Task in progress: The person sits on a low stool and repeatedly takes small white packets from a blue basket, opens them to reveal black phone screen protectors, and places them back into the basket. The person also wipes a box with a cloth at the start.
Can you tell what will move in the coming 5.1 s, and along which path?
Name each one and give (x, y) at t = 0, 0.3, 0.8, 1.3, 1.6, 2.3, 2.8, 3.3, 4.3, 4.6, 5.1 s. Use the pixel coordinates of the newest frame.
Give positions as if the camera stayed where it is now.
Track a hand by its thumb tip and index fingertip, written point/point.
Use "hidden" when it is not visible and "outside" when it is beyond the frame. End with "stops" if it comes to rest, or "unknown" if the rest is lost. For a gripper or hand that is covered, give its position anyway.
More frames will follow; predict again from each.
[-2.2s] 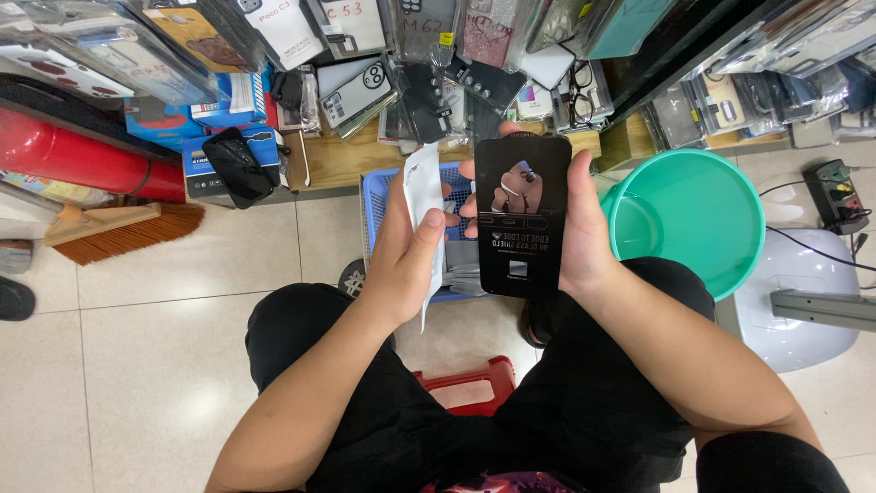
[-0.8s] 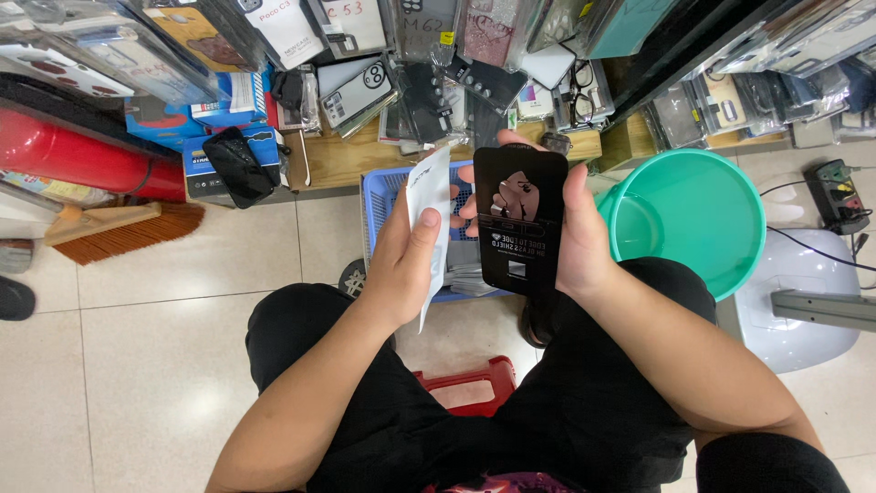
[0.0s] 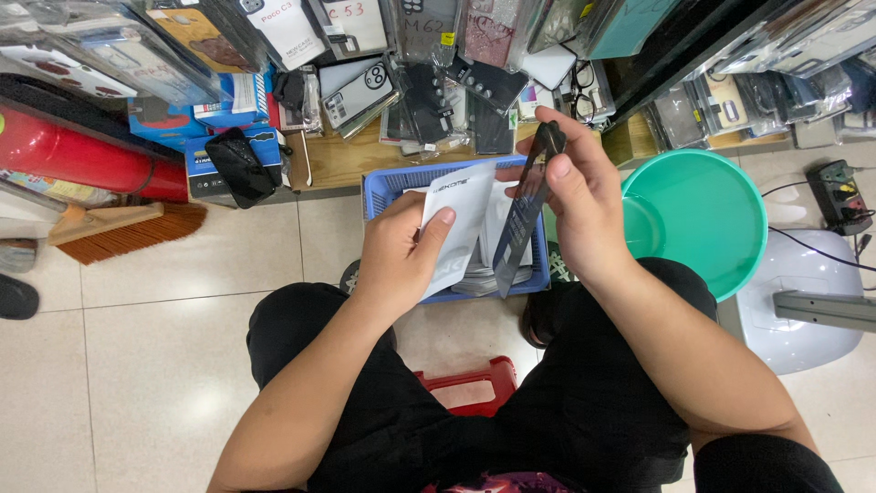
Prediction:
black screen protector with gorilla print: (527, 210) (532, 210) (548, 172) (543, 167) (541, 167) (472, 190) hidden hidden hidden hidden hidden
white protector sleeve: (456, 229) (457, 250) (452, 242) (449, 232) (445, 231) (445, 264) (453, 271) (463, 261) (411, 242) (443, 228) (470, 251)
left hand: (446, 213)/(454, 207) (441, 220)/(451, 182) (453, 217)/(457, 213) (454, 217)/(458, 215) (460, 221)/(462, 217) (448, 220)/(444, 227) (448, 210)/(454, 214) (473, 228)/(463, 229) (339, 164)/(374, 191) (430, 200)/(426, 228) (473, 217)/(450, 254)
right hand: (556, 162)/(542, 113) (576, 153)/(545, 117) (630, 117)/(589, 108) (634, 112)/(599, 114) (623, 118)/(603, 119) (500, 196)/(501, 143) (467, 241)/(463, 206) (474, 226)/(468, 196) (422, 317)/(434, 329) (428, 280)/(424, 284) (507, 186)/(498, 218)

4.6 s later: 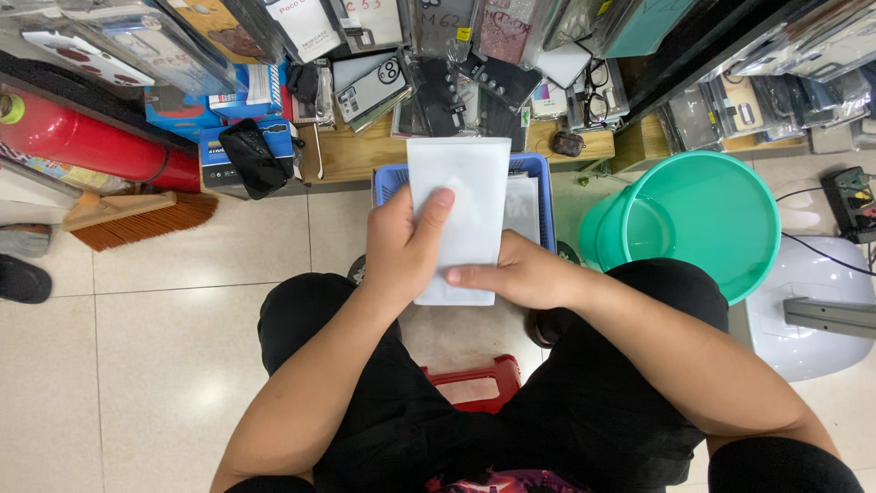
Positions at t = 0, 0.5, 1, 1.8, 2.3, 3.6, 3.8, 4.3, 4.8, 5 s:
white protector sleeve: (456, 220) (479, 248) (465, 265) (409, 207) (366, 180) (455, 202) (435, 224) (432, 228) (430, 255) (430, 255)
white protector sleeve: (521, 214) (521, 214) (521, 214) (521, 214) (521, 214) (521, 214) (521, 214) (521, 214) (521, 214) (503, 274)
left hand: (444, 192)/(439, 220) (487, 210)/(462, 246) (463, 201)/(468, 211) (360, 144)/(374, 131) (367, 149)/(367, 147) (412, 219)/(429, 203) (415, 214)/(419, 199) (433, 220)/(424, 206) (413, 200)/(398, 187) (422, 209)/(407, 195)
right hand: (439, 272)/(435, 277) (519, 181)/(510, 213) (501, 190)/(503, 218) (437, 246)/(433, 259) (447, 231)/(449, 258) (498, 131)/(491, 139) (457, 176)/(455, 182) (446, 212)/(451, 191) (488, 209)/(519, 182) (493, 231)/(535, 210)

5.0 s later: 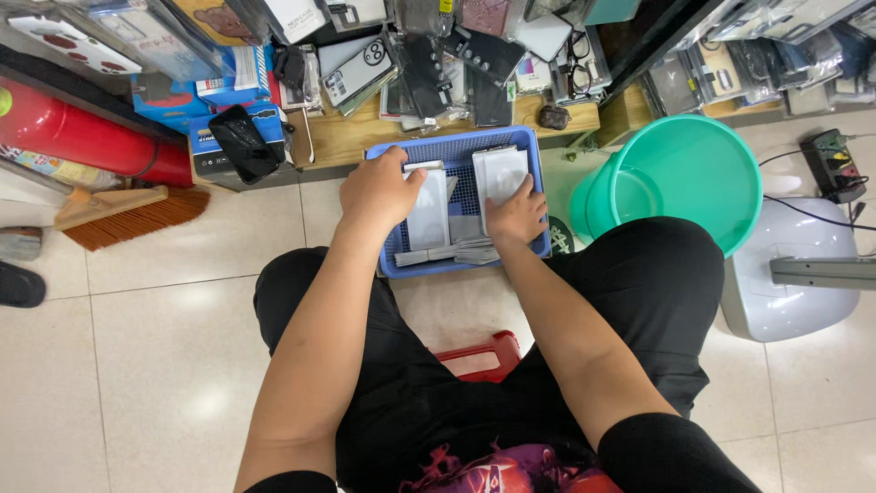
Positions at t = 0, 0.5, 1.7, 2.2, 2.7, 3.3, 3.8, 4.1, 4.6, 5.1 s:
white protector sleeve: (505, 185) (511, 189) (490, 102) (446, 16) outside (430, 36) outside (501, 27) (491, 68) (490, 118)
black screen protector with gorilla print: hidden hidden hidden hidden (422, 33) (414, 31) (382, 11) (491, 72) (489, 77) (547, 23)
left hand: (419, 172)/(404, 162) (430, 186)/(415, 174) (469, 64)/(456, 90) (403, 45)/(478, 59) (370, 71)/(495, 87) (365, 76)/(492, 98) (367, 79)/(455, 87) (475, 123)/(522, 134) (475, 127)/(531, 133) (487, 167)/(541, 154)
right hand: (488, 202)/(529, 179) (491, 204)/(535, 177) (463, 134)/(462, 135) (440, 177)/(453, 195) (449, 176)/(449, 185) (444, 200)/(442, 207) (472, 165)/(466, 173) (553, 59)/(458, 31) (544, 24)/(438, 26) outside

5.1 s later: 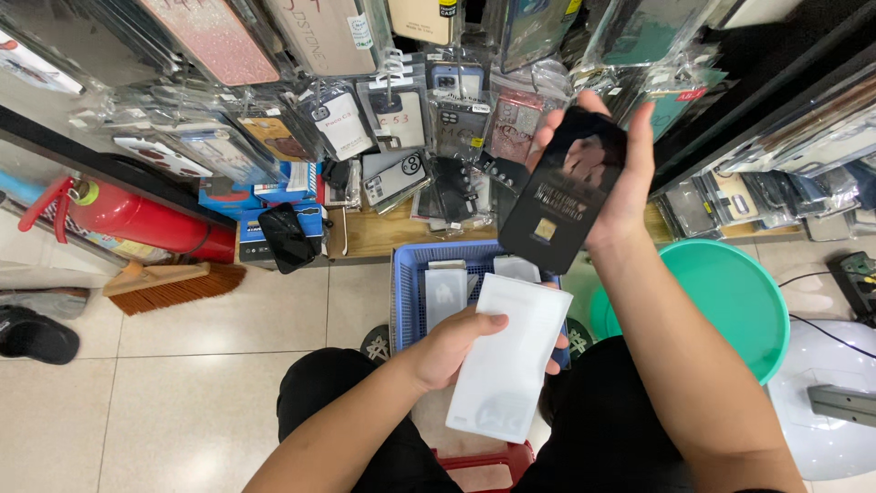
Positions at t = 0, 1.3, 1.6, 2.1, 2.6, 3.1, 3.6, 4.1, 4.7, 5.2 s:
white protector sleeve: (508, 357) (462, 302) (459, 296) (421, 282) (436, 291) (466, 308) (423, 278) (465, 309) (428, 284) (448, 303)
black screen protector with gorilla print: (564, 190) (464, 308) (462, 305) (430, 284) (442, 294) (470, 313) (430, 284) (469, 314) (437, 289) (453, 304)
left hand: (506, 318)/(558, 303) (420, 245)/(488, 250) (422, 248)/(484, 244) (377, 233)/(452, 231) (394, 240)/(465, 242) (429, 256)/(492, 251) (377, 232)/(458, 238) (432, 258)/(497, 262) (384, 237)/(459, 238) (402, 246)/(473, 236)
right hand: (642, 107)/(577, 95) (498, 295)/(481, 217) (484, 305)/(460, 236) (457, 403)/(417, 339) (474, 388)/(431, 335) (509, 299)/(478, 235) (450, 430)/(407, 370) (493, 323)/(457, 263) (458, 417)/(418, 347) (459, 381)/(420, 328)

